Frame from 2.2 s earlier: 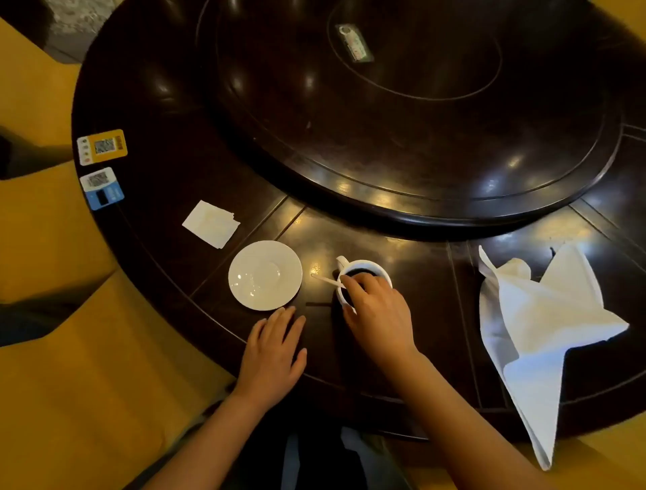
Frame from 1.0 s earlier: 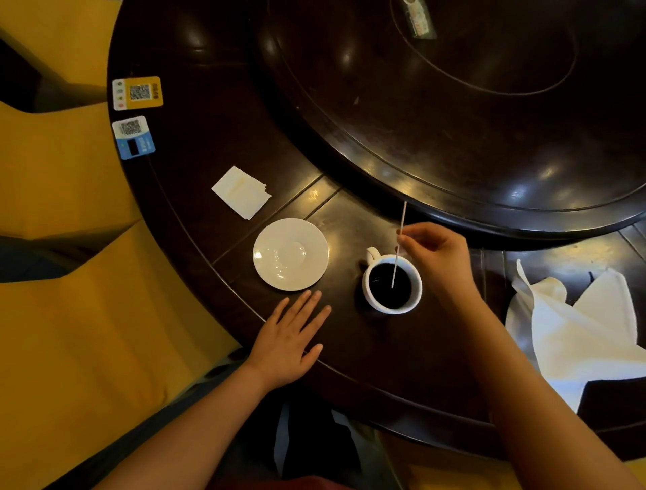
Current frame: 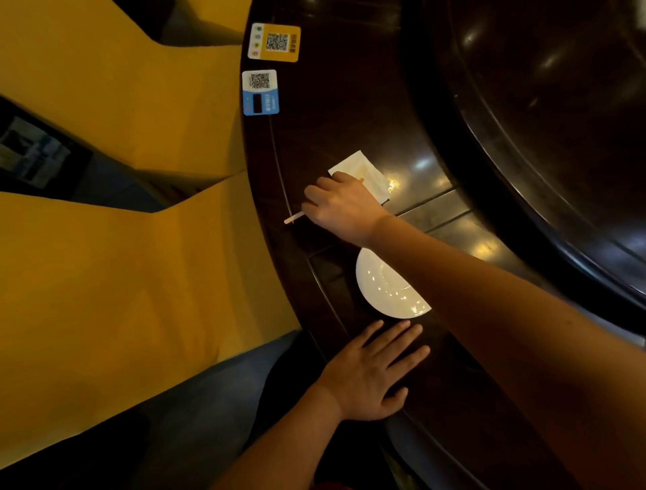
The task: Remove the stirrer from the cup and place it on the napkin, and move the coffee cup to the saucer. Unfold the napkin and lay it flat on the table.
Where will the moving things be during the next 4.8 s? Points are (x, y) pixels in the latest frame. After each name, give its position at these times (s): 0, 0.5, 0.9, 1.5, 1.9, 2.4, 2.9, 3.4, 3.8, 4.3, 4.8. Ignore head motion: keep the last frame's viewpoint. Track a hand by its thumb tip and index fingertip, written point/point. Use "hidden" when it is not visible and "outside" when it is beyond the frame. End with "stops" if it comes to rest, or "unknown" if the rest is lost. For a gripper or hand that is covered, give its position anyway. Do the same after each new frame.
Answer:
white coffee cup: (528, 354) (528, 354) (528, 354) (524, 352) (520, 342) (429, 273) (405, 264) (405, 266) (416, 277) stops
left hand: (403, 383)/(421, 339) (404, 382)/(421, 338) (403, 388)/(419, 344) (404, 383)/(422, 341) (404, 384)/(422, 341) (402, 387)/(424, 340) (402, 390)/(418, 344) (404, 391)/(417, 346) (412, 388)/(417, 344) outside outside
right hand: (322, 216)/(317, 210) (325, 224)/(319, 209) (377, 259)/(378, 245) (481, 373)/(548, 312) (484, 357)/(547, 300) (404, 297)/(447, 227) (380, 285)/(417, 223) (380, 290)/(421, 223) (439, 314)/(482, 269) outside outside

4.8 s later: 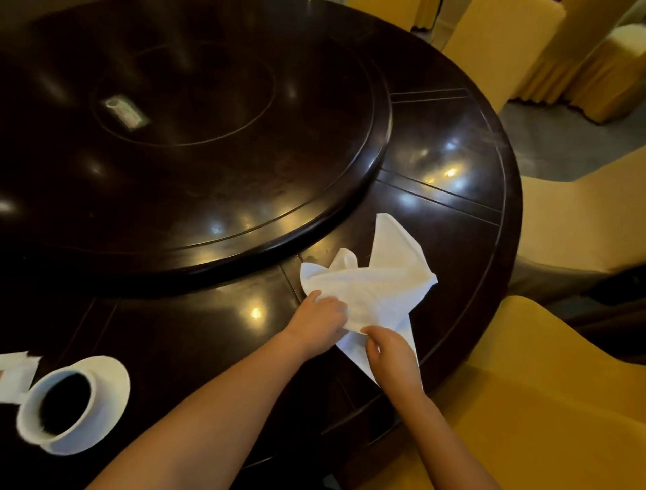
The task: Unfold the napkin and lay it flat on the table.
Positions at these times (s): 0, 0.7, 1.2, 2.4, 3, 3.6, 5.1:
white cloth napkin: (373, 293) (261, 270) (228, 262) (213, 198) (259, 282) (271, 328) (271, 335)
left hand: (347, 324)/(345, 320) (240, 186)/(237, 193) (64, 175)/(80, 185) (70, 257)/(78, 254) (187, 413)/(192, 409) outside/(200, 489) (225, 337)/(202, 311)
right hand: (370, 334)/(362, 329) (297, 238)/(297, 231) (297, 134)/(297, 151) (359, 195)/(350, 192) (377, 356)/(368, 347) (409, 413)/(396, 400) (290, 312)/(288, 284)

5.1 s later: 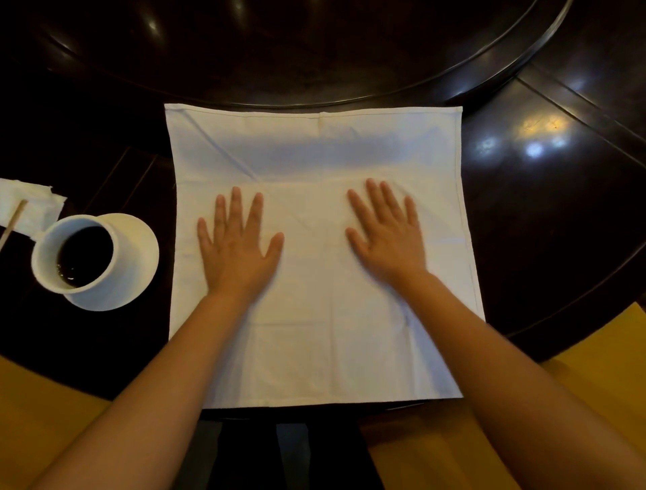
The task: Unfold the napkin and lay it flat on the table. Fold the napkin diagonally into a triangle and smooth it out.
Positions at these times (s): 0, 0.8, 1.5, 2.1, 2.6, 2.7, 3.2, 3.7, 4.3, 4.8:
white cloth napkin: (325, 248) (329, 250) (346, 295) (312, 264) (305, 266) (302, 267) (312, 269) (331, 297) (335, 297) (333, 290)
left hand: (273, 234)/(251, 195) (340, 267)/(318, 221) (347, 299)/(328, 252) (222, 272)/(210, 235) (230, 280)/(213, 238) (233, 284)/(223, 245) (241, 289)/(249, 259) (286, 267)/(297, 231) (319, 280)/(312, 250) (318, 280)/(306, 240)
right hand: (358, 227)/(362, 191) (476, 403)/(439, 350) (457, 286)/(429, 280) (223, 168)/(222, 163) (212, 171)/(214, 164) (209, 167)/(210, 154) (317, 260)/(325, 215) (344, 244)/(362, 214) (332, 158)/(335, 156) (333, 175)/(339, 153)

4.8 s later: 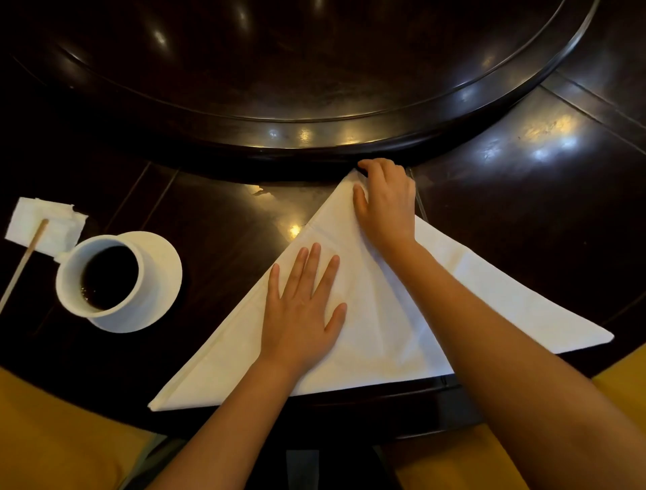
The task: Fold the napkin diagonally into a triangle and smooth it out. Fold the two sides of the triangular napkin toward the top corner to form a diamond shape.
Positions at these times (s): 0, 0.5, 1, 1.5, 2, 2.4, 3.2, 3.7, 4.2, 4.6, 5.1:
white cloth napkin: (360, 308) (375, 306) (375, 306) (375, 306) (375, 306) (375, 306) (375, 306) (357, 312) (363, 332) (387, 351) (328, 316)
left hand: (344, 297)/(329, 255) (341, 298)/(330, 251) (345, 299)/(330, 254) (399, 340)/(390, 295) (233, 362)/(223, 318) (321, 318)/(294, 277) (353, 314)/(325, 269) (422, 320)/(414, 269) (415, 337)/(398, 285) (418, 331)/(397, 277) (408, 331)/(388, 277)
right hand: (357, 188)/(362, 165) (390, 321)/(399, 277) (564, 317)/(598, 289) (403, 314)/(411, 273) (401, 317)/(410, 272) (365, 322)/(361, 278) (352, 218)/(362, 176) (567, 343)/(595, 313) (588, 338)/(596, 324) (513, 247)/(507, 242) (362, 175)/(362, 181)

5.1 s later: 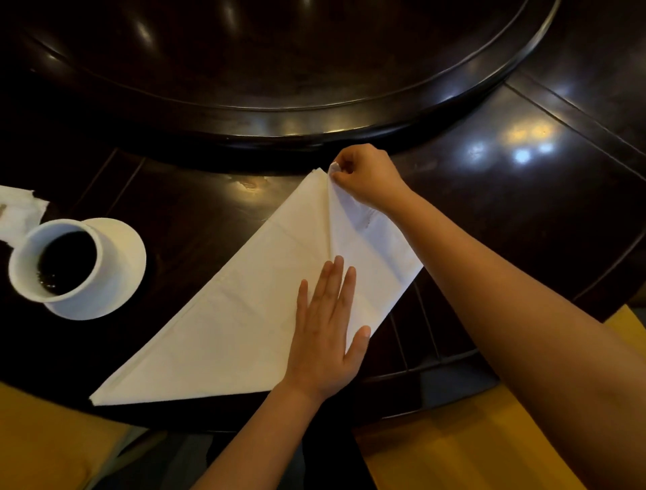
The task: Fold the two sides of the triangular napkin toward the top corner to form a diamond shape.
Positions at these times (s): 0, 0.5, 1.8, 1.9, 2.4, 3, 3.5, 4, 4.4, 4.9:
white cloth napkin: (293, 303) (285, 302) (287, 306) (287, 306) (287, 306) (289, 301) (247, 324) (276, 293) (314, 275) (322, 271)
left hand: (370, 317)/(352, 264) (366, 316)/(346, 272) (348, 355)/(338, 305) (345, 361)/(343, 313) (245, 348)/(208, 311) (127, 386)/(107, 382) (133, 364)/(138, 364) (160, 319)/(233, 294) (295, 280)/(285, 237) (311, 286)/(300, 242)
right hand: (330, 165)/(331, 172) (319, 187)/(315, 158) (360, 296)/(340, 248) (360, 288)/(342, 239) (293, 325)/(287, 277) (289, 327)/(286, 276) (213, 367)/(214, 314) (237, 297)/(236, 295) (307, 192)/(305, 193) (317, 182)/(321, 177)

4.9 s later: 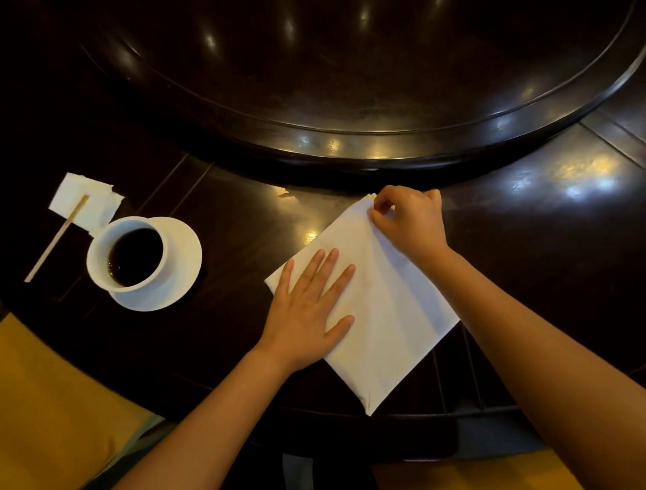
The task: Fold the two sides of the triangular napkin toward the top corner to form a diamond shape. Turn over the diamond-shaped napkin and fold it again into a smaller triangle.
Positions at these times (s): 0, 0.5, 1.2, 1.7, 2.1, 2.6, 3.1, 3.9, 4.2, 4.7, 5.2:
white cloth napkin: (367, 296) (363, 300) (363, 300) (365, 298) (359, 335) (364, 335) (363, 336) (374, 314) stops
left hand: (353, 309)/(347, 262) (363, 321)/(373, 275) (350, 324)/(353, 279) (317, 279)/(298, 237) (314, 322)/(282, 277) (329, 281)/(309, 261) (317, 278)/(322, 277) (299, 327)/(317, 294) (340, 303)/(330, 259) (345, 300)/(330, 255) (363, 341)/(369, 290)
right hand: (371, 205)/(376, 200) (366, 241)/(356, 205) (365, 243)/(356, 204) (366, 242)/(359, 205) (363, 274)/(367, 229) (400, 282)/(412, 273) (398, 292)/(405, 283) (444, 368)/(420, 306) (372, 313)/(372, 268) (389, 292)/(411, 250) (356, 269)/(335, 237)

